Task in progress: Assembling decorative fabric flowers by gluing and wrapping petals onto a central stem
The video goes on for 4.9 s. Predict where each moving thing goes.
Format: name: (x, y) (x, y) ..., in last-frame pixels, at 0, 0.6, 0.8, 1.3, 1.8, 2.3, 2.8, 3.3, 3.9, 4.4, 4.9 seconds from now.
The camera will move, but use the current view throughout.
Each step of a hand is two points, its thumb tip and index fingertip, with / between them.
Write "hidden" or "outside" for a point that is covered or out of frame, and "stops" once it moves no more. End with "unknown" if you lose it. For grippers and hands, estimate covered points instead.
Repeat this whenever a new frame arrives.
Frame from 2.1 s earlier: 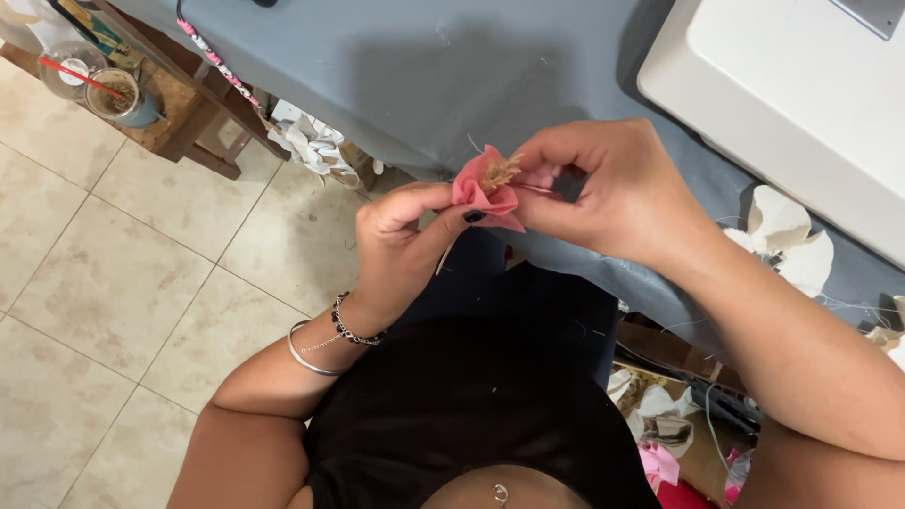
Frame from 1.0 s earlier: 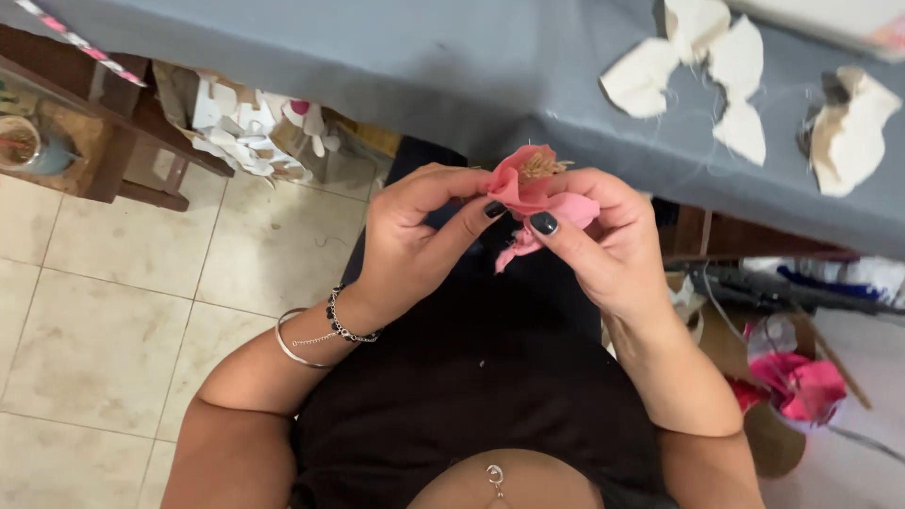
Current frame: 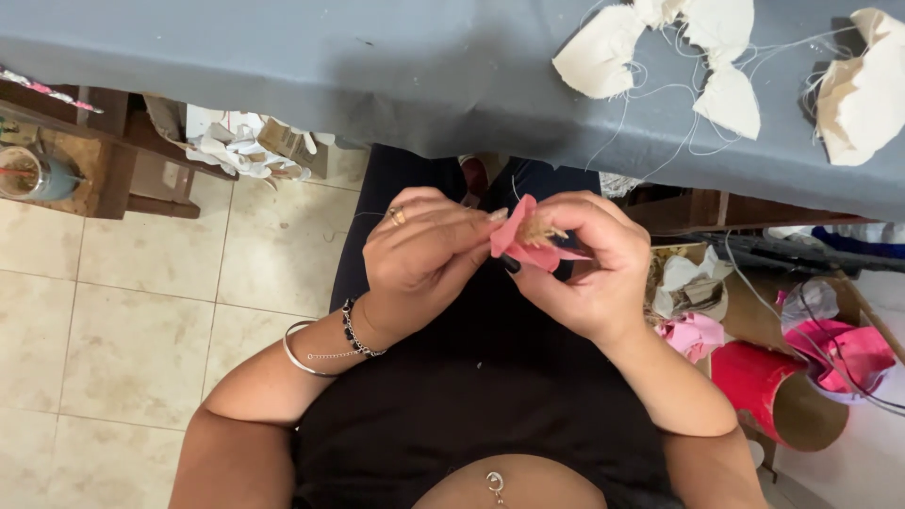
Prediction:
pink fabric flower on a wooden stem: (529, 235) (538, 246) (531, 245) (516, 215) (524, 234) (517, 235) (519, 233) (515, 217) (507, 201) (496, 185) (492, 187)
left hand: (503, 236)/(501, 224) (505, 252)/(510, 218) (501, 251)/(508, 229) (488, 226)/(492, 211) (488, 235)/(496, 223) (485, 232)/(495, 219) (483, 228)/(494, 215) (485, 225)/(488, 186) (475, 217)/(477, 194) (474, 212)/(473, 193) (470, 207)/(467, 187)
right hand: (507, 255)/(531, 231) (508, 263)/(529, 238) (521, 257)/(533, 242) (525, 232)/(526, 222) (525, 228)/(526, 215) (521, 215)/(515, 215) (549, 216)/(523, 228) (582, 212)/(521, 209) (543, 228)/(516, 182) (503, 209)/(513, 192) (492, 204)/(497, 195)

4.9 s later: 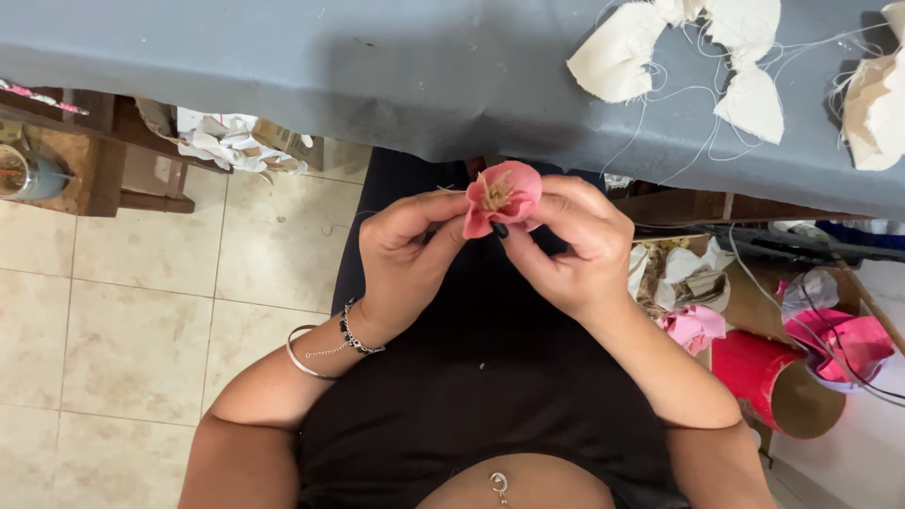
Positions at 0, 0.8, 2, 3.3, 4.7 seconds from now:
pink fabric flower on a wooden stem: (501, 197) (515, 218) (493, 203) (474, 221) (485, 192)
left hand: (477, 217)/(475, 196) (486, 230)/(487, 224) (466, 215)/(472, 196) (456, 219)/(462, 201) (468, 211)/(465, 192)
right hand: (501, 214)/(506, 205) (488, 236)/(510, 214) (554, 237)/(540, 176) (521, 224)/(512, 201) (489, 209)/(508, 184)

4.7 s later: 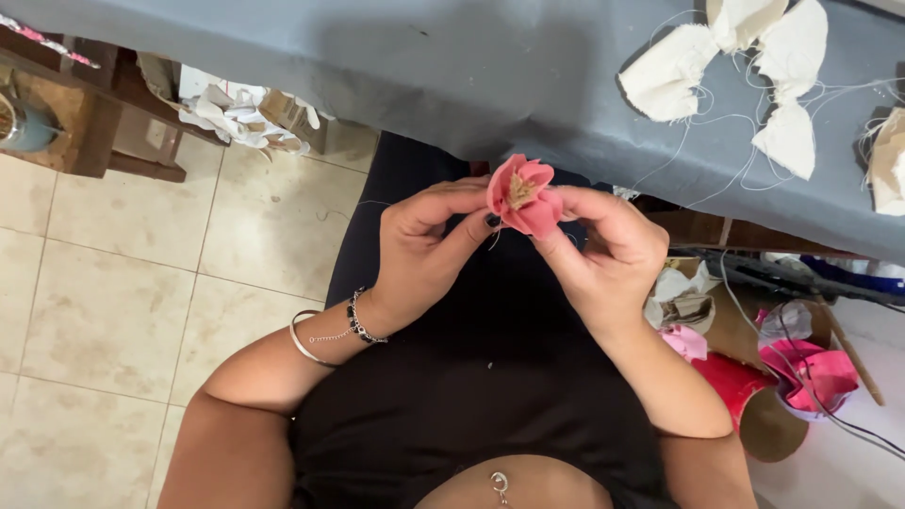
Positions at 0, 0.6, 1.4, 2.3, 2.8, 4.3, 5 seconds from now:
pink fabric flower on a wooden stem: (522, 197) (520, 195) (533, 195) (525, 221) (513, 236) (496, 272) (492, 254)
left hand: (502, 214)/(502, 194) (494, 211)/(497, 192) (503, 219)/(514, 203) (498, 223)/(506, 209) (489, 233)/(498, 215) (471, 266)/(481, 249) (468, 256)/(482, 243)
right hand: (524, 214)/(546, 191) (538, 215)/(552, 184) (543, 211)/(565, 179) (552, 233)/(581, 183) (526, 242)/(539, 221) (497, 306)/(540, 239) (555, 304)/(562, 289)

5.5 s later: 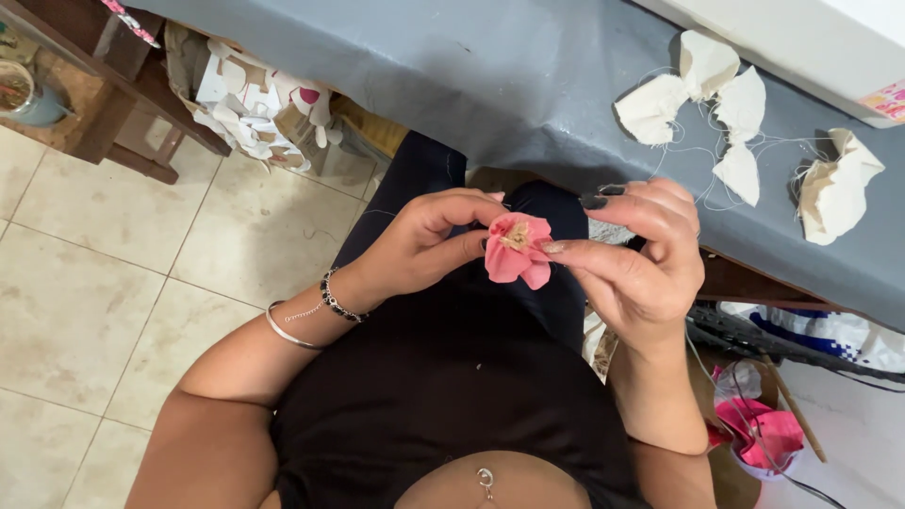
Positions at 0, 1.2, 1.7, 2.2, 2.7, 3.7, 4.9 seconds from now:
pink fabric flower on a wooden stem: (518, 249) (171, 77) (172, 101) (215, 155) outside (329, 104) (368, 116)
left hand: (493, 239)/(512, 228) (166, 105)/(162, 72) (162, 124)/(159, 96) (171, 163)/(185, 145) (13, 95)/(34, 39) (350, 128)/(366, 94) (381, 138)/(404, 111)
right hand: (558, 256)/(553, 243) (472, 323)/(491, 308) (471, 290)/(448, 289) (430, 340)/(455, 327) (460, 299)/(442, 305) (404, 184)/(382, 138) (416, 224)/(442, 167)

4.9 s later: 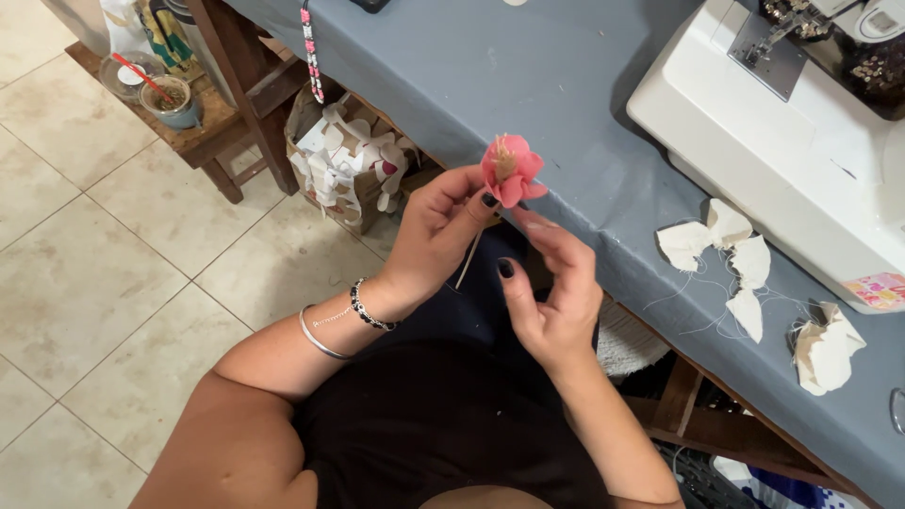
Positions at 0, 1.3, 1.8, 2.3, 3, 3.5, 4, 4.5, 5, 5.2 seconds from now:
pink fabric flower on a wooden stem: (511, 173) (458, 157) (446, 112) (444, 103) (442, 108) (446, 117) (477, 152) (675, 313) (682, 338) (681, 335)
white sewing thread: hidden hidden hidden hidden (780, 85) (756, 109) (712, 182) (649, 355) (642, 369) (641, 371)
left hand: (516, 187)/(533, 176) (449, 175)/(462, 176) (432, 94)/(441, 87) (434, 87)/(443, 88) (434, 94)/(442, 92) (427, 105)/(435, 104) (459, 133)/(462, 142) (648, 290)/(649, 303) (649, 314)/(643, 319) (645, 310)/(631, 311)
right hand: (501, 260)/(534, 224) (599, 285)/(602, 289) (797, 132)/(782, 148) (777, 23)/(814, 3) (785, 103)/(789, 105) (773, 135)/(758, 112) (739, 207)/(723, 187) (677, 365)/(654, 357) (646, 403)/(634, 395) (640, 407)/(638, 403)

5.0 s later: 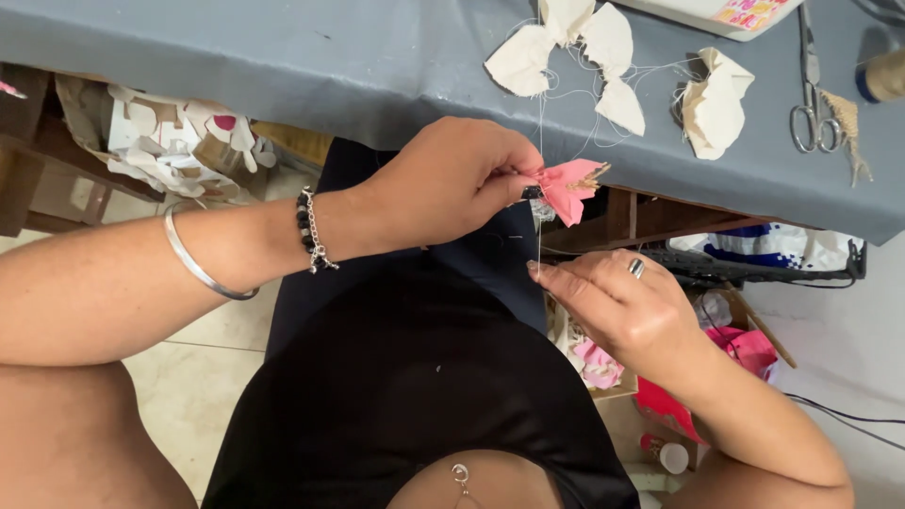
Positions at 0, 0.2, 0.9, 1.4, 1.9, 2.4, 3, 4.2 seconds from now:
pink fabric flower on a wooden stem: (567, 189) (564, 187) (559, 186) (562, 93) (590, 154) (595, 179) (616, 107) (576, 94)
white sewing thread: (539, 245) (531, 255) (545, 110) (547, 175) (549, 229) (552, 203) hidden (542, 157)
left hand: (524, 181)/(521, 188) (519, 177)/(505, 187) (495, 140)/(509, 170) (520, 116)/(528, 118) (538, 161)/(553, 145) (556, 168)/(553, 171) (543, 115)/(566, 111) (523, 114)/(532, 108)
right hand: (553, 279)/(541, 275) (542, 295)/(539, 290) (573, 35)/(587, 39) (592, 147)/(591, 146) (536, 272)/(541, 272) (554, 266)/(529, 243) (612, 134)/(616, 122) (540, 213)/(542, 185)

